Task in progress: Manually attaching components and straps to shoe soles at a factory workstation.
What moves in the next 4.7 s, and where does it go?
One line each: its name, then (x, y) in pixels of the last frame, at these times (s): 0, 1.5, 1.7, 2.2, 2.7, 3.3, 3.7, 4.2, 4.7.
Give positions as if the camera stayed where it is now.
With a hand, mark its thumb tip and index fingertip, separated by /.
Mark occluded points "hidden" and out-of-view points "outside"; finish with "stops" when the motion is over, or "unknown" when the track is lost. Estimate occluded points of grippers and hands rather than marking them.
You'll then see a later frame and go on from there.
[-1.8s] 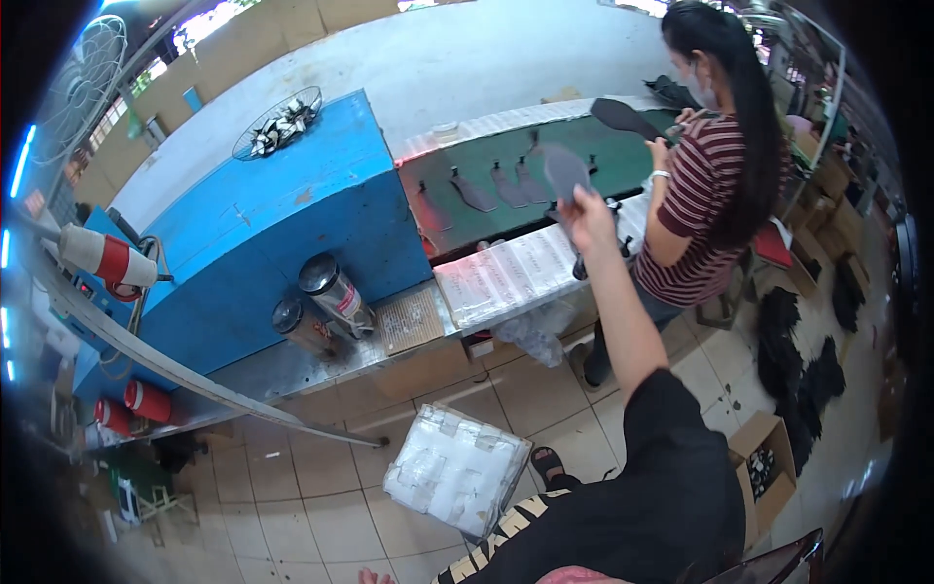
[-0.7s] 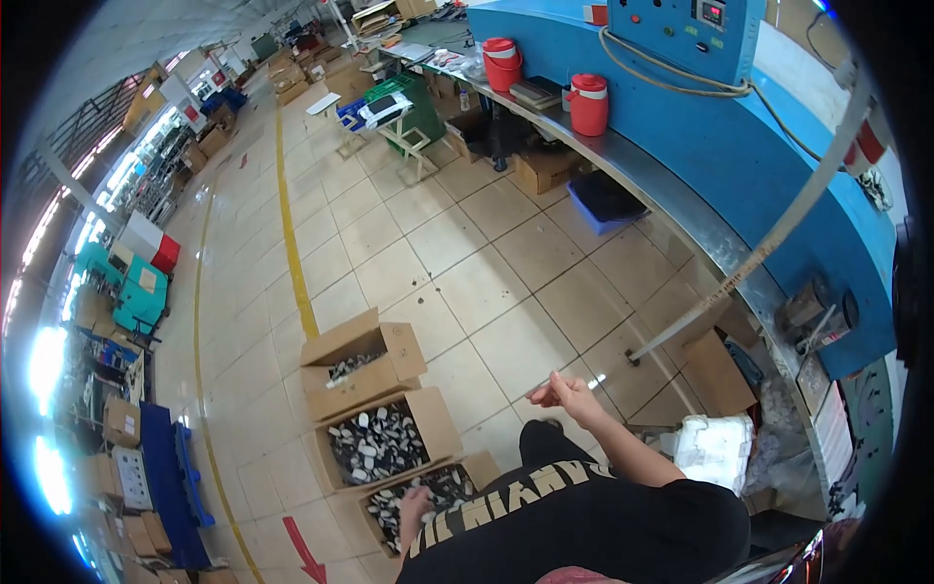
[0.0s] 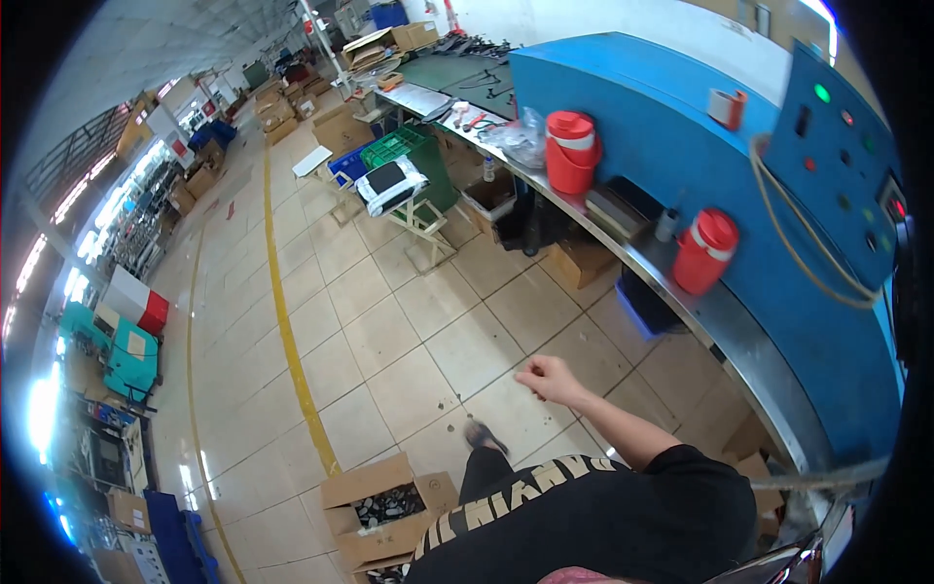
pair of grey heeled soles: hidden (472, 72) (472, 72) (478, 87) (438, 86) (422, 90) stops
bunch of grey heeled soles: hidden (526, 96) (526, 96) (526, 96) (516, 89) (471, 73) (404, 82) (399, 115) (407, 119)
left hand: (417, 527)/(414, 528) (442, 82)/(441, 79) (458, 76)/(456, 72) (473, 89)/(468, 82) (434, 88)/(437, 91) (416, 98)/(415, 83) (411, 84)/(405, 71) (404, 106)/(412, 103) (398, 122)/(411, 123)
right hand: (518, 378)/(528, 382) (479, 111)/(479, 112) (494, 97)/(498, 98) (514, 101)/(524, 98) (493, 90)/(503, 86) (469, 55)/(472, 62) (415, 71)/(406, 75) (413, 93)/(415, 98) (437, 124)/(440, 127)

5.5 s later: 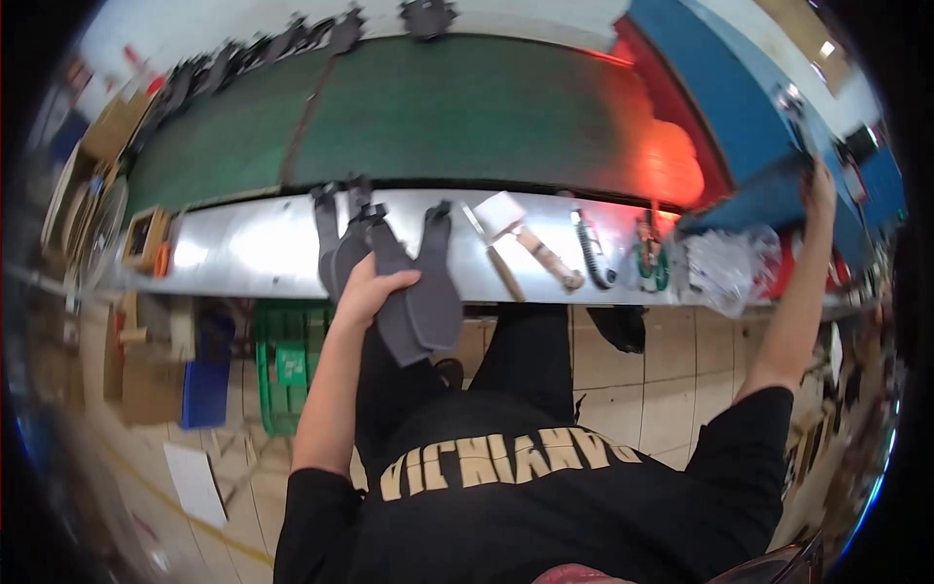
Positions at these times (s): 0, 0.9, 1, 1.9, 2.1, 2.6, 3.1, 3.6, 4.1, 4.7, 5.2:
bunch of grey heeled soles: (391, 292) (394, 254) stops
dark grey heeled sole: (435, 285) (431, 294) (429, 292) (397, 324) (396, 316) (443, 332) (448, 333) (452, 338) (426, 321) (432, 328) (397, 331)
left hand: (415, 276)/(405, 258) (413, 288)/(395, 246) (420, 293)/(393, 238) (422, 293)/(408, 259) (421, 322)/(402, 271) (459, 359)/(440, 302) (460, 357)/(442, 304) (456, 359)/(449, 314) (447, 339)/(443, 300) (438, 332)/(446, 311) (408, 315)/(408, 290)
right hand: (817, 152)/(810, 160) (440, 225)/(428, 176) (441, 230)/(427, 178) (491, 258)/(495, 230) (517, 259)/(511, 248) (446, 321)/(437, 286) (451, 317)/(440, 294) (460, 320)/(447, 305) (439, 310)/(428, 287) (445, 308)/(438, 304) (466, 275)/(463, 252)

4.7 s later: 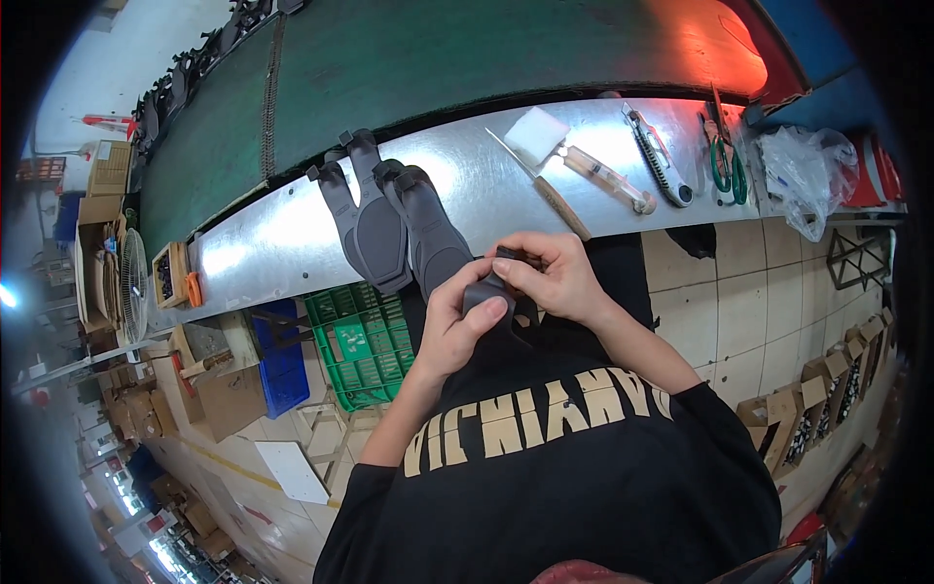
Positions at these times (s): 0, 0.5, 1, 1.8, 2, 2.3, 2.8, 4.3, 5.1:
dark grey heeled sole: (490, 293) (449, 304) (420, 336) (460, 346) (467, 357) (478, 377) stops
wooden-handled awl: (546, 190) (546, 190) (512, 163) (478, 320) (483, 331) (493, 345) stops
left hand: (498, 301)/(503, 266) (457, 287)/(453, 247) (426, 311)/(439, 270) (479, 366)/(481, 309) (491, 382)/(487, 321) (501, 401)/(493, 333) (505, 384)/(497, 343) (493, 390)/(497, 343) (504, 392)/(497, 355)
right hand: (501, 266)/(492, 260) (519, 215)/(510, 187) (541, 202)/(523, 175) (504, 335)/(470, 294) (515, 346)/(477, 308) (525, 361)/(483, 321) stops

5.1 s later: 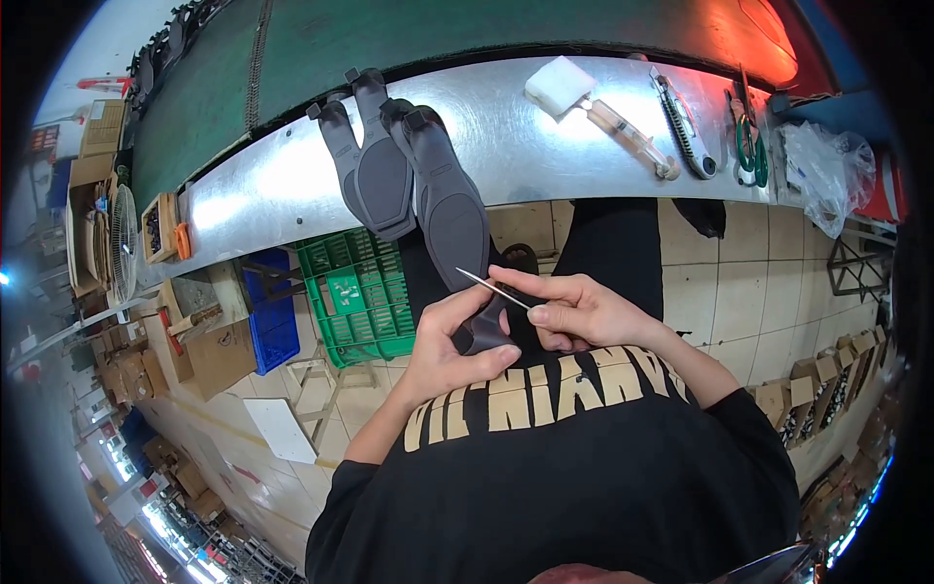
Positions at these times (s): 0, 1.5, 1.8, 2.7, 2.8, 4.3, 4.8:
dark grey heeled sole: (485, 330) (464, 267) (454, 285) (472, 289) (472, 290) (444, 303) (442, 304)
wooden-handled awl: (508, 295) (540, 146) stops
white and black utility knife: (684, 128) (688, 92) (585, 232) (508, 273) (508, 273) (510, 293) (509, 295)
left hand: (514, 354)/(508, 312) (499, 290)/(475, 232) (492, 302)/(459, 267) (502, 307)/(476, 267) (502, 308)/(476, 268) (472, 318)/(463, 292) (470, 320)/(462, 296)
right hand: (532, 319)/(495, 273) (673, 102)/(679, 81) (573, 233)/(539, 184) (515, 294)/(485, 249) (514, 295)/(485, 250) (489, 294)/(461, 262) (488, 297)/(459, 265)

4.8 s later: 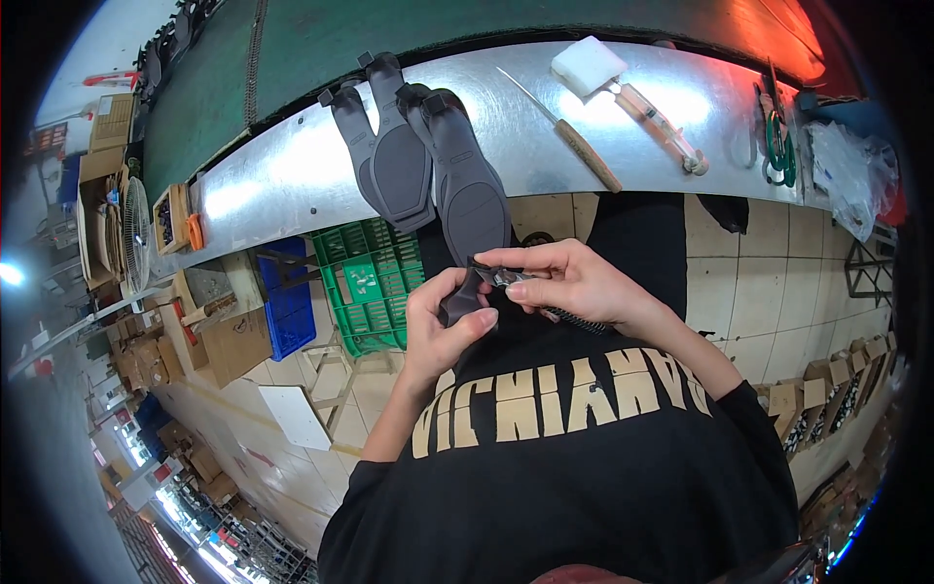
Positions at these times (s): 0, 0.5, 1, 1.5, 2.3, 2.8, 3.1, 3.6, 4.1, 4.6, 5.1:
dark grey heeled sole: (463, 299) (461, 305) (463, 305) (461, 294) (457, 290) (475, 288) (478, 286) (477, 286) (478, 286) (481, 268) (399, 283)
white and black utility knife: (534, 293) (525, 293) (516, 287) (497, 285) (567, 218) (524, 278) (526, 272) (524, 269) (525, 271) (611, 160) (682, 56)
left hand: (491, 316)/(483, 290) (486, 322)/(483, 301) (485, 322)/(482, 300) (479, 301)/(481, 291) (469, 293)/(477, 287) (499, 299)/(496, 287) (505, 299)/(496, 292) (504, 299)/(496, 289) (506, 295)/(499, 281) (507, 285)/(484, 274) (416, 289)/(405, 259)
right hand: (510, 293)/(481, 259) (514, 302)/(483, 269) (509, 302)/(477, 266) (510, 294)/(478, 263) (555, 227)/(543, 175) (518, 300)/(486, 252) (518, 293)/(486, 247) (516, 291)/(485, 248) (516, 282)/(489, 242) (514, 268)/(482, 242) (656, 62)/(646, 15)

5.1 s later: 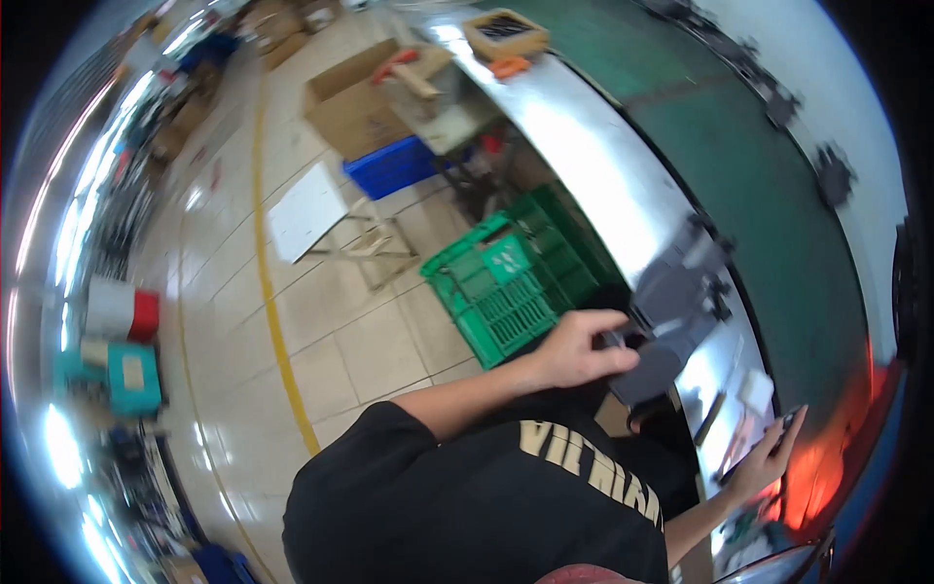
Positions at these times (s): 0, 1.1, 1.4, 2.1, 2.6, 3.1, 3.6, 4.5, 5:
dark grey heeled sole: (619, 339) (646, 369) (641, 390) (633, 389) (630, 390) (650, 397) (669, 387) stops
white and black utility knife: (782, 432) (742, 476) stops
left hand: (632, 359)/(634, 334) (659, 366)/(670, 319) (660, 368)/(672, 343) (657, 354)/(670, 349) (649, 355)/(661, 353) (658, 414)/(681, 361) (668, 412)/(702, 351) (669, 409)/(698, 363) (666, 405)/(691, 354)
right hand: (777, 423)/(798, 405) (718, 427)/(710, 432) (635, 417)/(638, 404) (628, 418)/(629, 410) (625, 418)/(628, 411) (676, 397)/(678, 375) (690, 372)/(684, 347) (690, 370)/(682, 353) (685, 370)/(675, 351)

